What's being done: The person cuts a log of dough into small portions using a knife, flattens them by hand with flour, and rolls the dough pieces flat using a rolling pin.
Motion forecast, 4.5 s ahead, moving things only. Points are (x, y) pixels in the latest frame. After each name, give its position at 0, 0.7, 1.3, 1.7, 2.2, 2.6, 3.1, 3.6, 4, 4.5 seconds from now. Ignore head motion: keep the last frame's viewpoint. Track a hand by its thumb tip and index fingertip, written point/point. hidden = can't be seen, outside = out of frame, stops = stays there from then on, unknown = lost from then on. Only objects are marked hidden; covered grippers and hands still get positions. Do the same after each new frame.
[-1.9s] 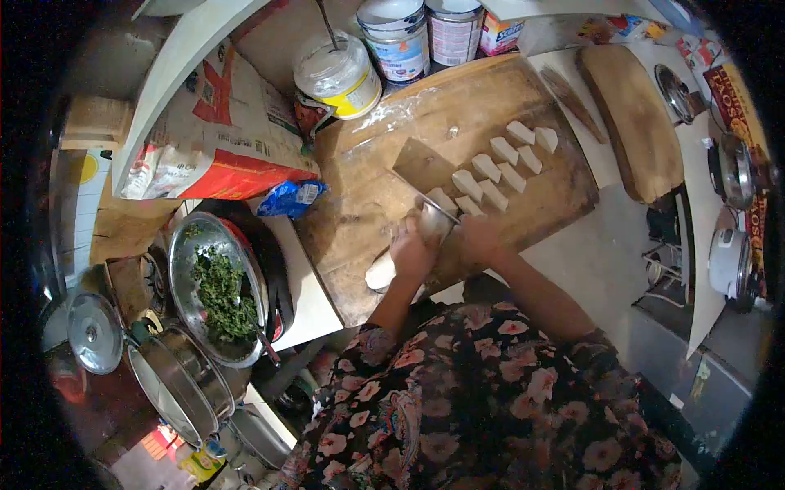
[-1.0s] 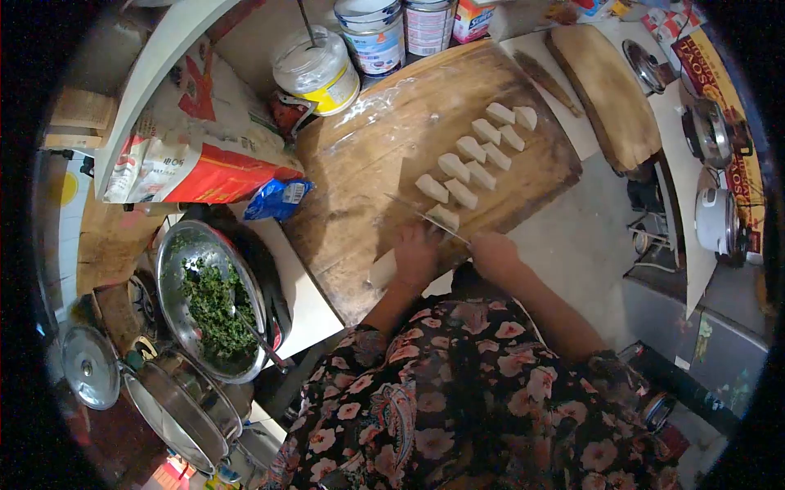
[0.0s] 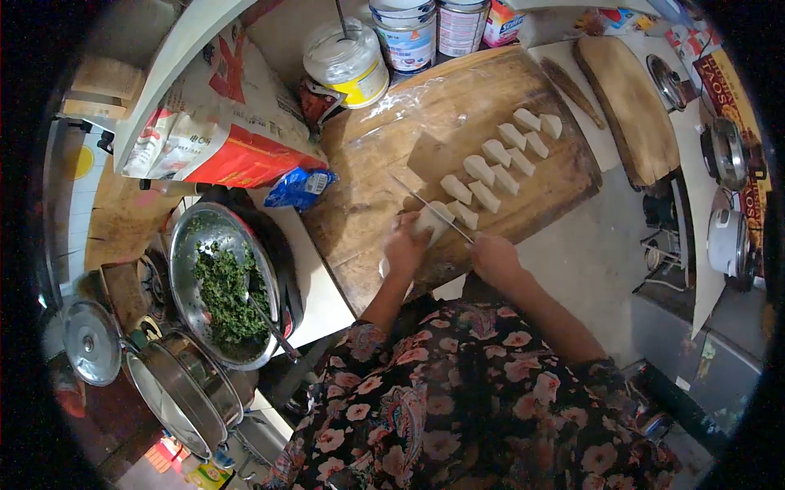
steel cleaver: (429, 207) (423, 202) (430, 237) (420, 226) (404, 236) (388, 225) (390, 246) (399, 257) (388, 246) (378, 267)
log of dough: (415, 239) (414, 256) (415, 262) (410, 256) (395, 253) (391, 249) (396, 276) (396, 277) (389, 276) (386, 274)
left hand: (431, 231)/(415, 217) (430, 262)/(430, 244) (431, 260)/(432, 247) (419, 265)/(415, 250) (404, 251)/(390, 241) (402, 253)/(384, 239) (410, 289)/(403, 270) (408, 287)/(408, 274) (397, 287)/(378, 272) (393, 281)/(374, 272)
right hand: (468, 250)/(477, 248) (459, 247)/(469, 247) (470, 272)/(475, 269) (456, 268)/(462, 264) (440, 271)/(450, 272) (423, 260)/(427, 254) (435, 278)/(448, 277) (444, 290)/(448, 286) (428, 282)/(435, 278) (428, 293)/(434, 288)

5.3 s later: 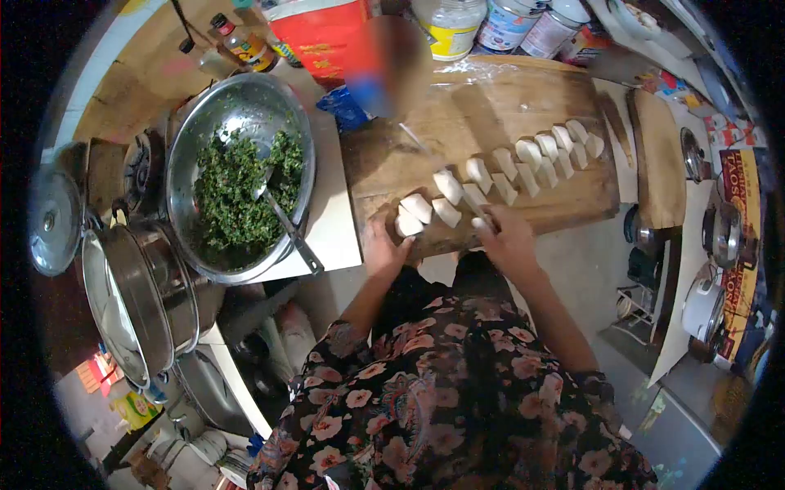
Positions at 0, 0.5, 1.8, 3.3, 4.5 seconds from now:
steel cleaver: (444, 171) (630, 181) hidden hidden (666, 153)
small dough piece: (577, 131) (577, 131) (577, 131) (577, 131) (561, 138)
left hand: (409, 241)/(383, 214) (399, 230)/(378, 214) (376, 245)/(361, 246) (402, 242)/(381, 244) (547, 203)/(551, 175)
right hand: (477, 228)/(483, 217) (613, 226)/(626, 223) (547, 37)/(536, 29) (502, 104)/(493, 104) (576, 139)/(569, 137)

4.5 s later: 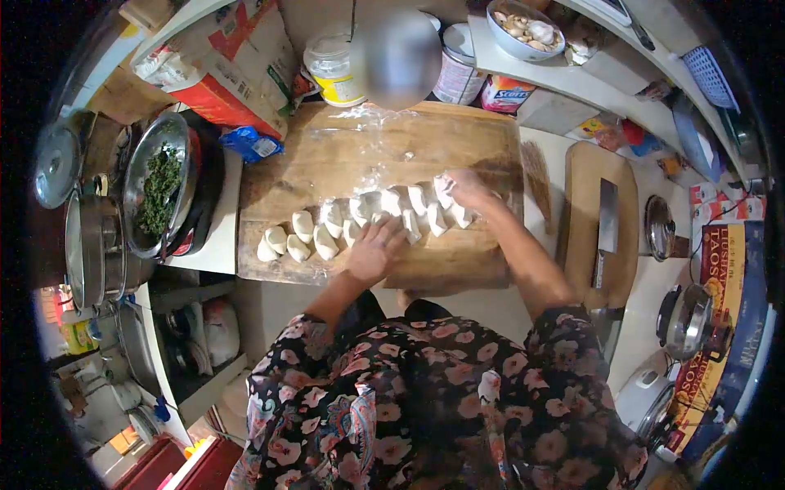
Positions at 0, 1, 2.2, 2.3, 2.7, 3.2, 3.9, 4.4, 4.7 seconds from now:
small dough piece: (303, 225) (303, 225) (303, 225) (303, 225) (303, 225) (303, 225) (314, 222) (397, 217) (414, 210)
small dough piece: (298, 249) (298, 249) (298, 249) (298, 249) (298, 249) (298, 249) (304, 247) (364, 216) (377, 210)
left hand: (397, 257)/(403, 229) (368, 232)/(373, 216) (315, 266)/(295, 244) (312, 266)/(291, 251) (370, 259)/(357, 230) (389, 202)/(372, 172) (312, 256)/(292, 236) (374, 229)/(364, 202) (385, 221)/(373, 201)
right hand: (449, 192)/(444, 190) (412, 238)/(413, 210) (346, 252)/(337, 217) (325, 237)/(319, 203) (385, 215)/(383, 194) (429, 197)/(431, 170) (312, 232)/(313, 227) (393, 231)/(394, 201) (410, 226)/(413, 198)

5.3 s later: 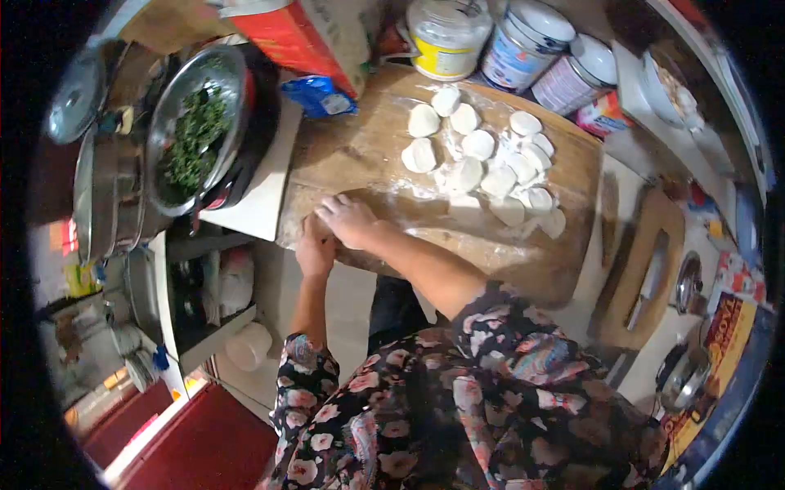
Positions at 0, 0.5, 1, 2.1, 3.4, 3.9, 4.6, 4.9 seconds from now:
log of dough: (313, 229) (425, 202) (414, 181) (420, 185) hidden hidden hidden hidden
small dough piece: (331, 217) (509, 241) (491, 213) hidden hidden hidden hidden hidden
left hand: (331, 239)/(314, 210) (435, 218)/(432, 189) (425, 196)/(434, 173) (478, 249)/(486, 226) (441, 110)/(421, 79) (412, 119)/(394, 94) (411, 104)/(394, 86) (422, 114)/(407, 86)
right hand: (337, 226)/(321, 209) (495, 249)/(513, 228) (491, 210)/(499, 191) (559, 227)/(578, 210) (479, 131)/(491, 107) (429, 129)/(439, 100) (447, 112)/(464, 89) (464, 112)/(480, 96)

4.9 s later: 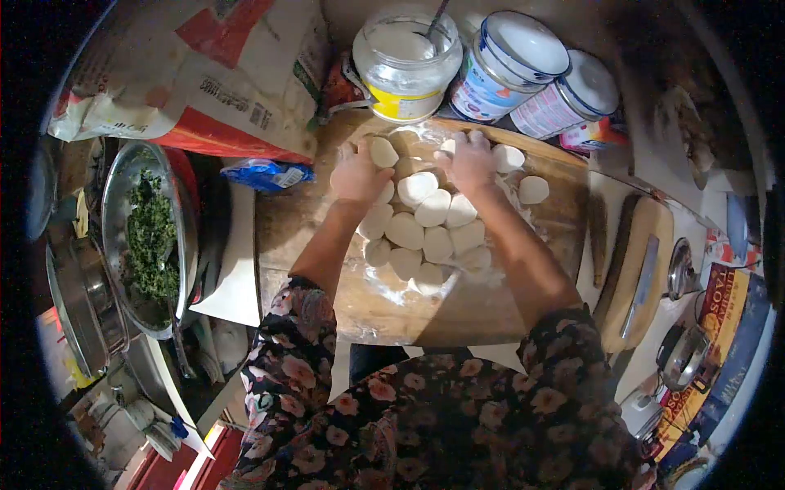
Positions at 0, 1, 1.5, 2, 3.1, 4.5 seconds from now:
left hand: (388, 172)/(366, 137) (409, 283)/(372, 252) (394, 290)/(358, 263) (356, 269)/(332, 250) (362, 268)/(338, 247) (361, 267)/(339, 248)
right hand: (435, 158)/(452, 134) (503, 208)/(516, 183) (488, 269)/(492, 258) (422, 58)/(416, 43) (416, 26)/(412, 35) (458, 211)/(455, 202)

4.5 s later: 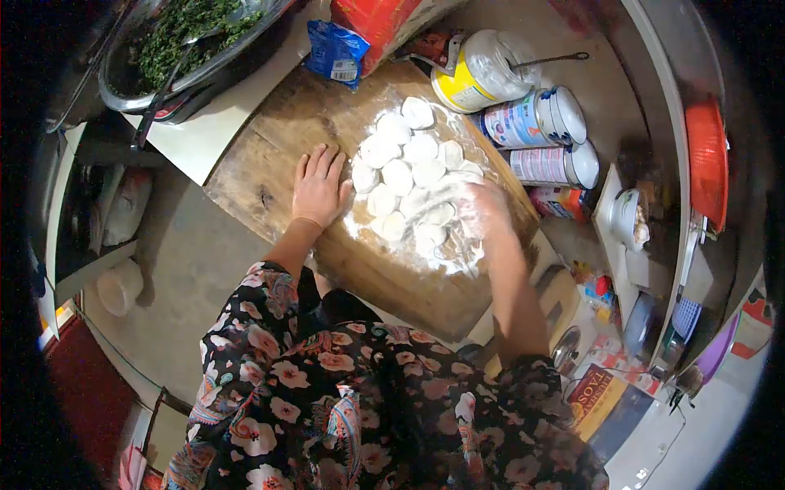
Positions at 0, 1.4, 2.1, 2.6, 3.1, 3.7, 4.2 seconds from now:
left hand: (347, 182)/(341, 153) (350, 181)/(344, 154) (348, 181)/(343, 154) (348, 180)/(342, 153) (403, 192)/(412, 157) (436, 161)/(453, 135) (398, 180)/(425, 149)
right hand: (459, 184)/(456, 178) (501, 237)/(494, 229) (449, 219)/(445, 205) (447, 190)/(445, 176) (386, 224)/(401, 196) (403, 197)/(434, 165) (447, 192)/(480, 188)

